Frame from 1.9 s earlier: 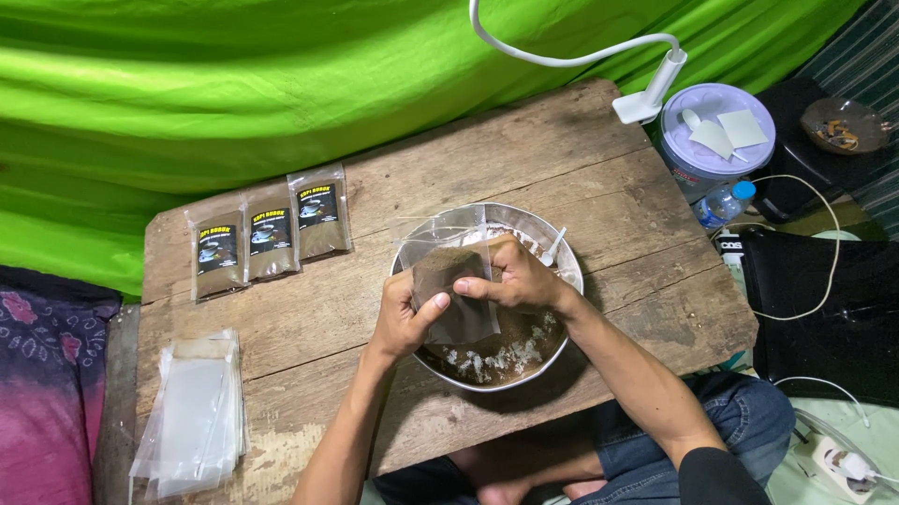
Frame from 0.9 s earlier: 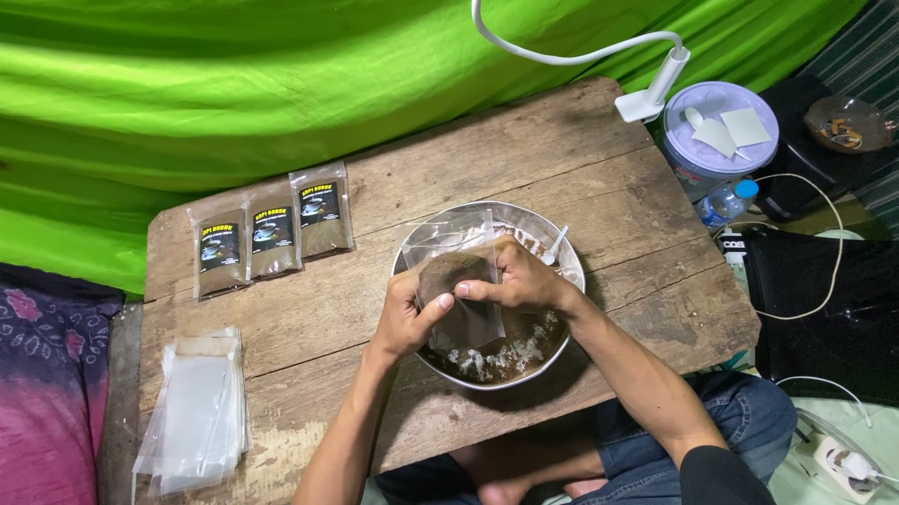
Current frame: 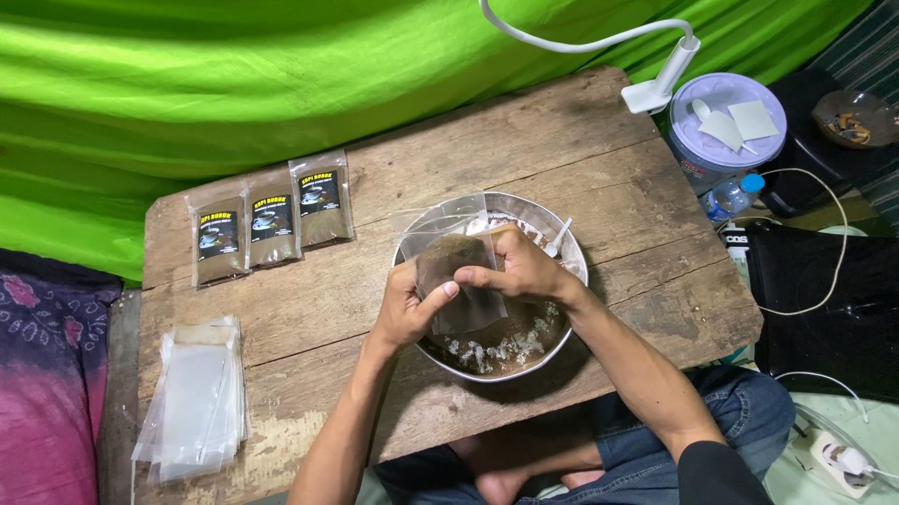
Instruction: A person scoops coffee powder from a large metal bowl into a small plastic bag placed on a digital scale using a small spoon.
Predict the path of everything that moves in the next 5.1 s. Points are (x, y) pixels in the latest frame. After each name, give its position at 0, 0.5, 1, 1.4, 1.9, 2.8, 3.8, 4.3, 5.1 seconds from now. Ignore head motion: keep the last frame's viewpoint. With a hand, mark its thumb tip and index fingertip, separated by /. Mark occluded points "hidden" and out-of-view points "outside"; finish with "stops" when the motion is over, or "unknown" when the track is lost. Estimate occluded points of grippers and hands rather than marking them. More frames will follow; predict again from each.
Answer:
clear plastic bag of coffee powder: (458, 268) (452, 271) (452, 275) (456, 275) (456, 264) (449, 247) (447, 242) (445, 243) (431, 236)
right hand: (458, 278)/(475, 284) (460, 277)/(482, 285) (463, 279)/(485, 283) (463, 272)/(481, 285) (458, 267)/(470, 278) (469, 264)/(472, 273) (462, 279)/(480, 282) stops

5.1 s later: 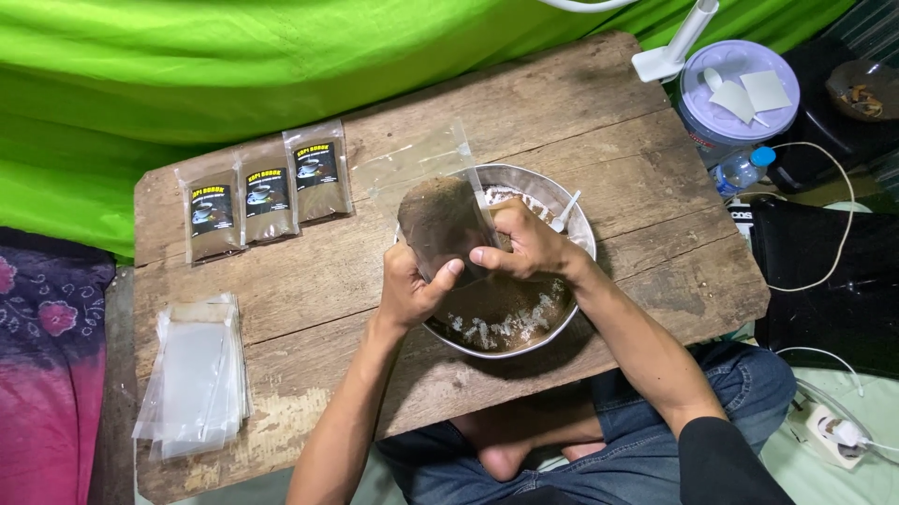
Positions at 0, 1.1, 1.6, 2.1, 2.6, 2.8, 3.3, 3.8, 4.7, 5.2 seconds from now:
clear plastic bag of coffee powder: (437, 212) (419, 198) (420, 203) (420, 204) (423, 203) (423, 210) (429, 207) (425, 195) (429, 191) (438, 205)
left hand: (456, 263)/(453, 264) (453, 262)/(436, 279) (465, 263)/(457, 272) (469, 268)/(461, 274) (465, 269)/(456, 278) (468, 268)/(457, 276) (467, 262)/(460, 272) (455, 262)/(454, 264) (452, 259)/(439, 269) (465, 263)/(450, 272)
right hand: (471, 254)/(481, 257) (475, 256)/(495, 256) (477, 261)/(471, 257) (475, 265)/(467, 256) (476, 262)/(469, 254) (476, 267)/(468, 258) (469, 270)/(458, 258) (462, 268)/(485, 260) (459, 274)/(499, 261) (474, 273)/(465, 264)

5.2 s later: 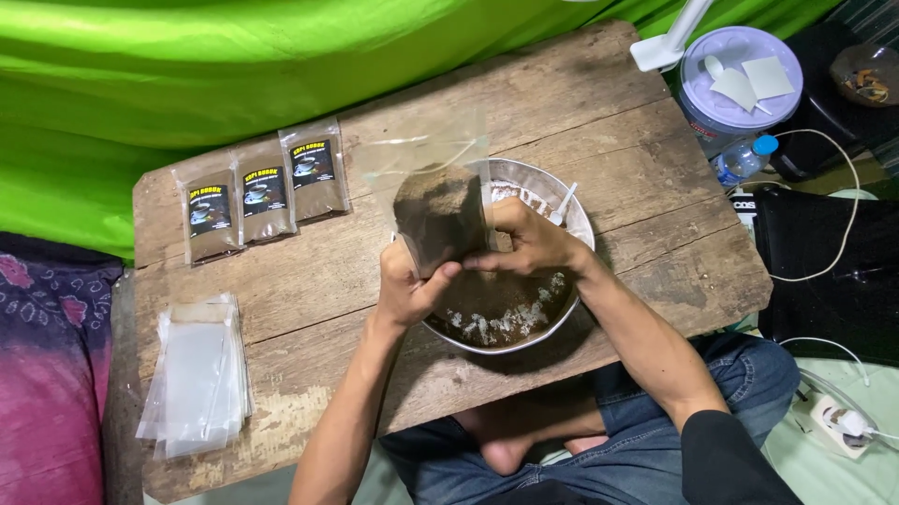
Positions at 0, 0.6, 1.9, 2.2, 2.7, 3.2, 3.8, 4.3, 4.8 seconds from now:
clear plastic bag of coffee powder: (437, 201) (440, 206) (439, 215) (445, 204) (452, 213) stops
right hand: (474, 270)/(465, 260) (471, 268)/(463, 249) (470, 263)/(461, 248) (470, 257)/(479, 245) (472, 259)/(468, 255) (478, 254)/(471, 245) stops

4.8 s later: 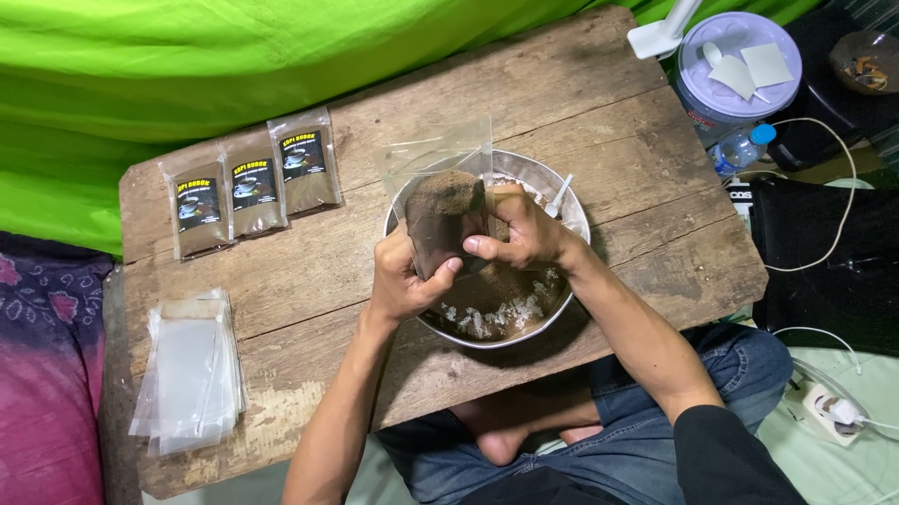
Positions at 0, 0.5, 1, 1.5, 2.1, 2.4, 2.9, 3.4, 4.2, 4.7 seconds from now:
clear plastic bag of coffee powder: (445, 202) (446, 202) (447, 201) (446, 201) (446, 201) (445, 200) (444, 200) (445, 201) (441, 208) (444, 225)
right hand: (466, 245)/(468, 236) (470, 245)/(470, 236) (467, 241)/(468, 235) (468, 243)/(476, 235) (470, 245)/(472, 236) (468, 245)/(472, 236) (467, 242)/(472, 236) (466, 243)/(471, 237) (466, 249)/(462, 241) (465, 263)/(482, 254)

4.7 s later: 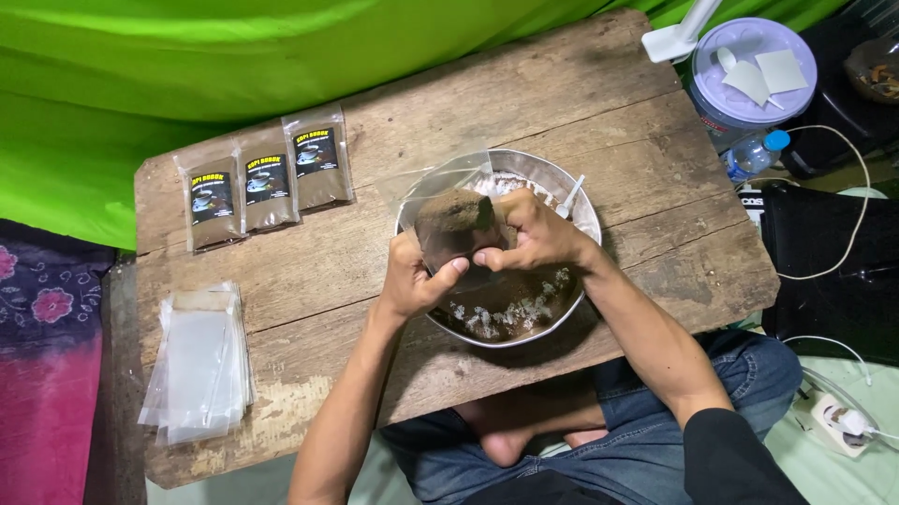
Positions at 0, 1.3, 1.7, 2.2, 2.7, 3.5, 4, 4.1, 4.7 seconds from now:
clear plastic bag of coffee powder: (455, 224) (455, 235) (456, 237) (458, 236) stops
left hand: (467, 263)/(457, 265) (458, 259)/(450, 266) (465, 263)/(455, 262) (471, 259)/(464, 258) (467, 257)/(459, 258) (463, 258)/(460, 254) (441, 243)/(459, 246) (441, 242)/(460, 248) (463, 255)/(459, 253)
right hand: (475, 262)/(492, 253) (477, 260)/(486, 258) (476, 256)/(491, 256) (478, 252)/(487, 250) (470, 251)/(490, 252) (463, 253)/(471, 254) (471, 248)/(455, 237) (470, 250)/(453, 235) (469, 253)/(445, 223)

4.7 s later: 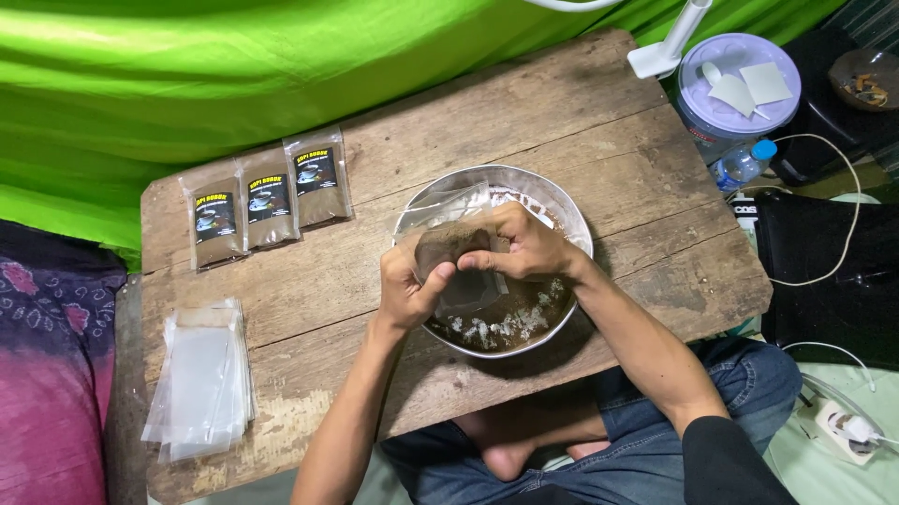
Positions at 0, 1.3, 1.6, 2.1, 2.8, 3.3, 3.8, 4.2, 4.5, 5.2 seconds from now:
clear plastic bag of coffee powder: (455, 252) (456, 255) (455, 256) (458, 257) (462, 258) (462, 258) (427, 246) (323, 236) (329, 250) (337, 250)
left hand: (456, 265)/(452, 264) (465, 268)/(452, 236) (459, 264)/(453, 250) (460, 262)/(460, 265) (460, 266)/(457, 268) (462, 263)/(462, 263) (434, 255)/(441, 246) (331, 253)/(344, 245) (337, 262)/(338, 242) (356, 258)/(352, 249)
right hand: (461, 263)/(437, 234) (473, 246)/(455, 238) (470, 253)/(459, 240) (468, 263)/(453, 234) (472, 255)/(456, 236) (471, 255)/(457, 240) (501, 204)/(476, 173) (537, 195)/(532, 195) (526, 206)/(514, 206) (512, 198)/(500, 192)

